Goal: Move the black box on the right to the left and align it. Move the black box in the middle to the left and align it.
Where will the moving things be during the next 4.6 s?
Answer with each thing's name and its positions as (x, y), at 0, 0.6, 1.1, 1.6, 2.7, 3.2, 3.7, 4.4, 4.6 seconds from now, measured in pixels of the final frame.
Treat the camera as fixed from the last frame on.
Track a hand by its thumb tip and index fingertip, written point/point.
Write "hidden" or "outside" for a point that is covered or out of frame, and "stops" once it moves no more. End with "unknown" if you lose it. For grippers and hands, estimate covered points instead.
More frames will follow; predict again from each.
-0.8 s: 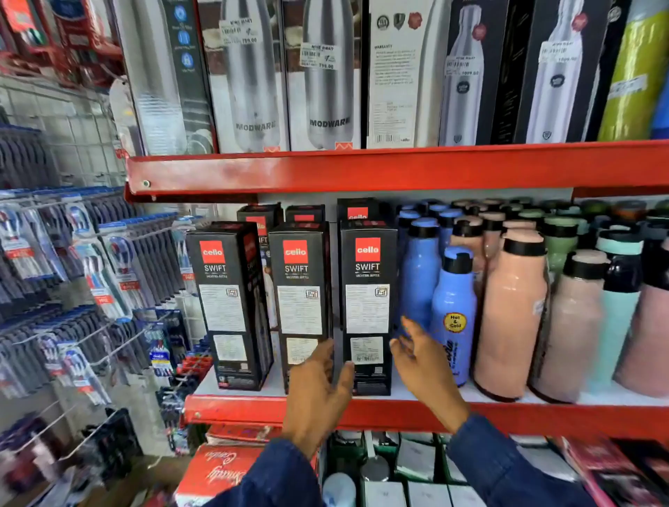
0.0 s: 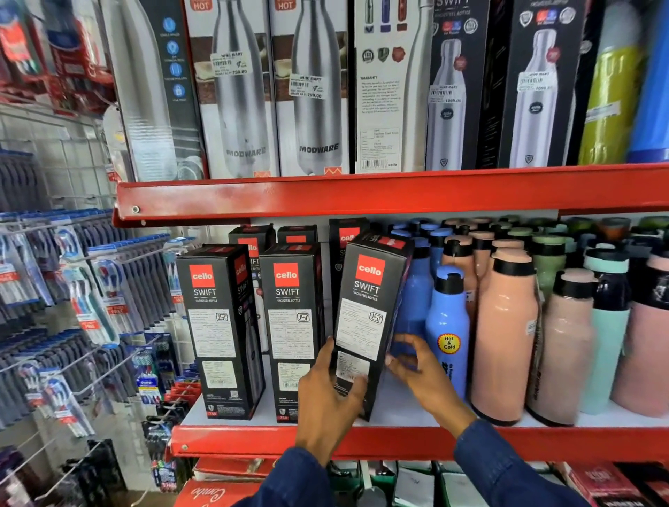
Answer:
black Cello Swift bottle box: (294, 331) (294, 331) (294, 331) (294, 331) (276, 325) (283, 331) (291, 325) (293, 333) (293, 333)
left hand: (365, 373)/(333, 332) (352, 362)/(336, 318) (341, 371)/(342, 331) (346, 375)/(338, 352) (298, 367)/(259, 319) (273, 380)/(255, 315) (269, 359)/(262, 318) (262, 374)/(256, 341) (194, 367)/(193, 350)
right hand: (387, 361)/(392, 343) (382, 349)/(388, 330) (381, 365)/(388, 341) (392, 367)/(401, 342) (308, 350)/(302, 317) (305, 367)/(308, 328) (308, 359)/(313, 328) (317, 371)/(326, 342) (253, 383)/(253, 356)

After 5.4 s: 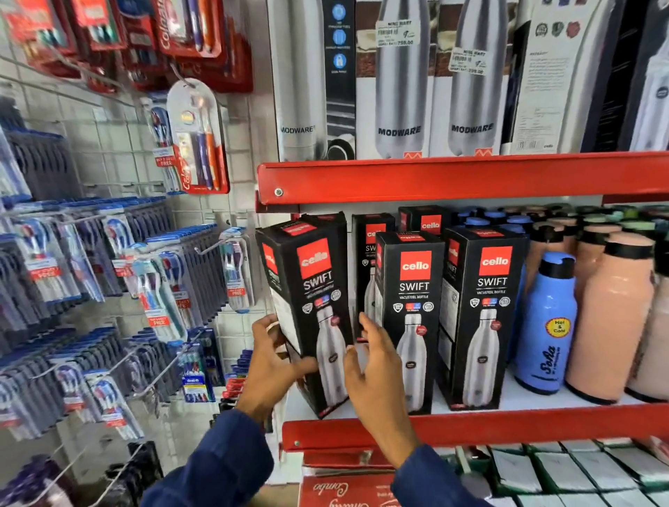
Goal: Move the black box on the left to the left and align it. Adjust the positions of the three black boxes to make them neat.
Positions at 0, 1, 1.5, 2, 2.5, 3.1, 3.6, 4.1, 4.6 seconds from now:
black Cello Swift bottle box: (314, 314) (335, 327) stops
left hand: (318, 367)/(289, 322) (322, 378)/(310, 337) (323, 395)/(309, 364) (322, 405)/(310, 374) (312, 402)/(297, 371) (404, 410)/(379, 373) (396, 393)/(375, 367) (389, 395)/(378, 372) (423, 402)/(431, 386)
right hand: (349, 345)/(360, 311) (358, 374)/(362, 346) (361, 399)/(364, 369) (361, 410)/(361, 381) (384, 419)/(379, 395) (439, 408)/(439, 374) (436, 406)/(436, 372) (441, 413)/(437, 379) (512, 410)/(508, 390)

